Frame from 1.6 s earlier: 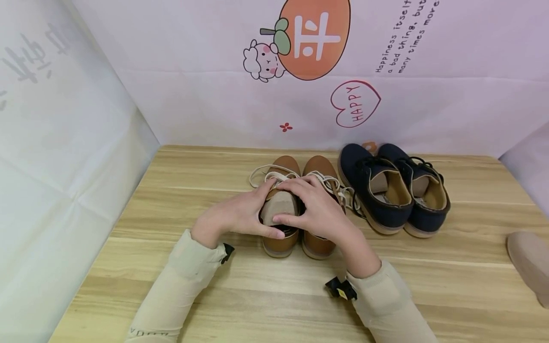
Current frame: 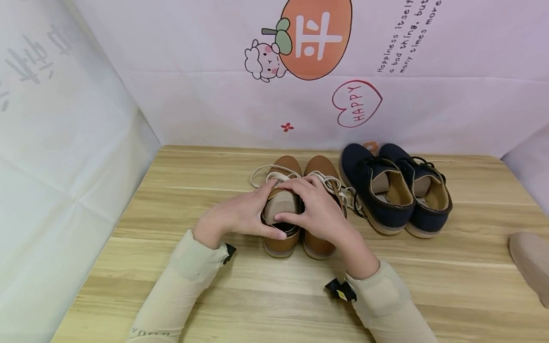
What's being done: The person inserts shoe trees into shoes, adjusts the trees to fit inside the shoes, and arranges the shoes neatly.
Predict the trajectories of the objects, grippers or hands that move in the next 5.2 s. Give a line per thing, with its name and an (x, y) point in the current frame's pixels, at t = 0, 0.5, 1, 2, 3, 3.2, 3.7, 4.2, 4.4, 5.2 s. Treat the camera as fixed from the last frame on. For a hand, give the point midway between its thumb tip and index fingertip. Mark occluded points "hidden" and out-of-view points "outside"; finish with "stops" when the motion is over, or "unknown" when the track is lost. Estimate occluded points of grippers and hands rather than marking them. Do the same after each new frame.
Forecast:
right hand: (282, 202) (283, 201) (283, 201) (283, 197) (284, 199) (284, 199) (284, 200) (284, 200) (285, 200) (284, 189)

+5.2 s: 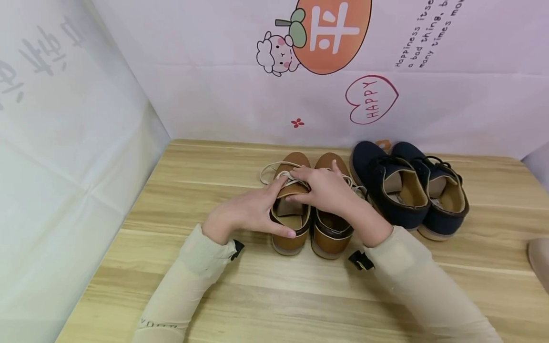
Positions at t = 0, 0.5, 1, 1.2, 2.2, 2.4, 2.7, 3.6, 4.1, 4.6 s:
right hand: (294, 187) (291, 187) (292, 188) (292, 189) (285, 186) (286, 186) (289, 187) (307, 177) (333, 183) (388, 181)

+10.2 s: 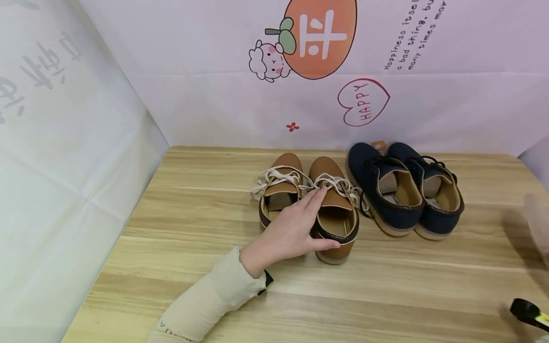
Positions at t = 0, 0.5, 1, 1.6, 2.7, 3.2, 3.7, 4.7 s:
beige shoe tree: hidden hidden (526, 206) (511, 202) (479, 197) (455, 200) (427, 208) (389, 233)

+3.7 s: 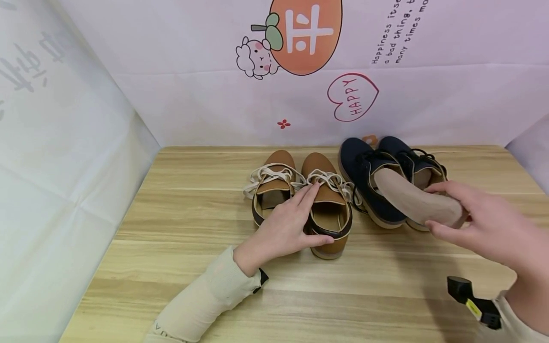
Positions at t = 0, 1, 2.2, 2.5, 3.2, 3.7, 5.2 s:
beige shoe tree: (417, 201) (381, 226) (347, 228) (338, 222) (343, 225) (340, 224) (332, 222)
right hand: (430, 208) (393, 232) (360, 234) (352, 226) (344, 220) (339, 197) (327, 204)

